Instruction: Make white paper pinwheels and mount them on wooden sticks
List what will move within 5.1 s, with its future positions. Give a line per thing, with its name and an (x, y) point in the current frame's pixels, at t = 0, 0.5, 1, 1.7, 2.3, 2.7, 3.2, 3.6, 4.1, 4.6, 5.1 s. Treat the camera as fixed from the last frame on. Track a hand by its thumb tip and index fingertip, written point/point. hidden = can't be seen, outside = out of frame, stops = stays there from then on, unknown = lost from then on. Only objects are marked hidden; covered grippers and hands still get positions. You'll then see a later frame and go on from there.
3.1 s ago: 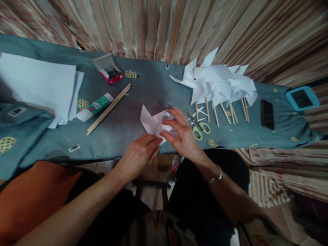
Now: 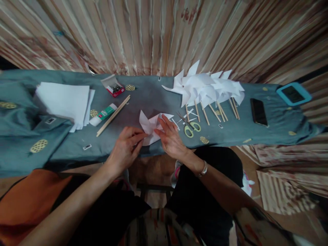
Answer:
white paper pinwheel: (154, 128) (154, 129) (154, 127) (152, 129) (153, 128) (153, 125) (152, 117) (149, 113) stops
left hand: (143, 140)/(149, 137) (144, 139)/(152, 135) (147, 136)/(157, 134) (135, 130)/(138, 122) (144, 127)/(148, 126) (148, 123)/(152, 122) (149, 117)/(152, 113) (152, 123)/(149, 110) (152, 116)/(146, 113) stops
right hand: (161, 136)/(154, 132) (161, 135)/(153, 132) (163, 136)/(154, 131) (160, 139)/(154, 132) (161, 134)/(153, 132) (158, 139)/(153, 127) (149, 143)/(153, 120) (148, 143)/(152, 118) (147, 140)/(149, 117) (148, 140)/(149, 118) (145, 145)/(150, 119)

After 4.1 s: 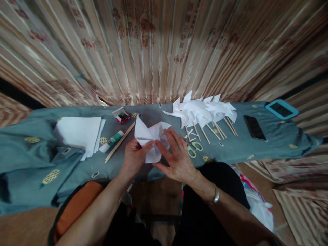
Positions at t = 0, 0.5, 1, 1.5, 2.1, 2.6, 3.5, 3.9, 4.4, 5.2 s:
left hand: (158, 142)/(152, 139) (157, 142)/(153, 141) (156, 141)/(153, 139) (157, 140)/(153, 138) (154, 137)/(150, 136) (158, 139)/(155, 138) (160, 141)/(157, 138) (161, 143)/(158, 140) (162, 145)/(160, 141) (157, 139)/(153, 138)
right hand: (154, 164)/(155, 143) (154, 165)/(155, 144) (153, 170)/(156, 144) (165, 155)/(165, 134) (184, 137)/(183, 124) (173, 149)/(169, 147) (165, 146)/(160, 139) (163, 146)/(160, 141) (164, 146)/(161, 138) (163, 147)/(172, 123)

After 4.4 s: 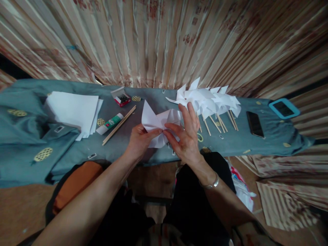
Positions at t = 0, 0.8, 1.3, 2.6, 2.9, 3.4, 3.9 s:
white paper pinwheel: (161, 127) (158, 124) (163, 128) (172, 128) (174, 124) (176, 121) (172, 125)
left hand: (165, 130)/(162, 127) (160, 124)/(155, 123) (164, 129)/(159, 128) (174, 130)/(171, 126) (176, 126)/(173, 122) (176, 123)/(175, 121) (172, 126)/(172, 124)
right hand: (167, 132)/(164, 124) (166, 133)/(178, 108) (174, 133)/(172, 119) (173, 130)/(178, 120) (176, 125)/(182, 114) (178, 123)/(183, 115) (173, 127)/(178, 118)

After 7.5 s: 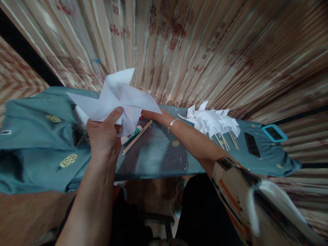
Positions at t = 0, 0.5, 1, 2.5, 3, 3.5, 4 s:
white paper pinwheel: (120, 104) (120, 104) (123, 105) (167, 123) (180, 132) (182, 134) (182, 134)
left hand: (125, 108)/(116, 107) (125, 108)/(116, 109) (128, 109)/(119, 108) (169, 124)/(164, 123) (182, 134)/(179, 132) (184, 136)/(181, 132) (183, 137)/(180, 134)
right hand: (139, 110)/(136, 107) (138, 111)/(135, 110) (155, 122)/(155, 122) (179, 152)/(178, 155) (188, 141)/(185, 140) (186, 140)/(184, 141) (185, 139)/(184, 141)

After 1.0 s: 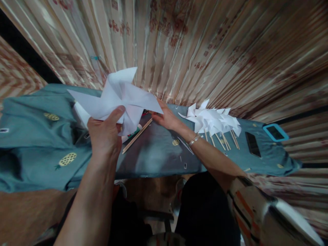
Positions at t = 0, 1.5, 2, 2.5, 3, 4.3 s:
white paper pinwheel: (121, 103) (167, 122) (180, 131) (182, 133) stops
left hand: (127, 107)/(118, 107) (169, 123)/(164, 122) (182, 133)/(179, 132) (184, 136)/(181, 131) (183, 136)/(180, 133) (184, 139)/(180, 135)
right hand: (155, 120)/(155, 121) (179, 152)/(178, 154) (188, 140)/(186, 140) (186, 139)/(184, 140) (185, 138)/(184, 140) (185, 139)/(188, 135)

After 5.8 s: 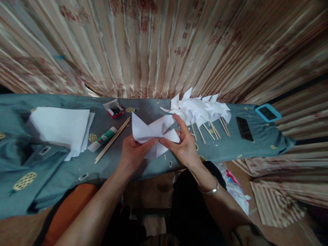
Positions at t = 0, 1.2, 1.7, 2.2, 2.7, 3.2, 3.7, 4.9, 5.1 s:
white paper pinwheel: (156, 136) (156, 136) (156, 137) (156, 138) (156, 138) (156, 138) (156, 139) (159, 139) (161, 141)
right hand: (159, 139)/(173, 114) (159, 139)/(168, 117) (158, 140)/(167, 119) (158, 140)/(166, 121) (158, 140)/(166, 121) (159, 140)/(169, 119) (158, 141)/(166, 120) (172, 135)/(166, 134) (166, 143)/(165, 138)

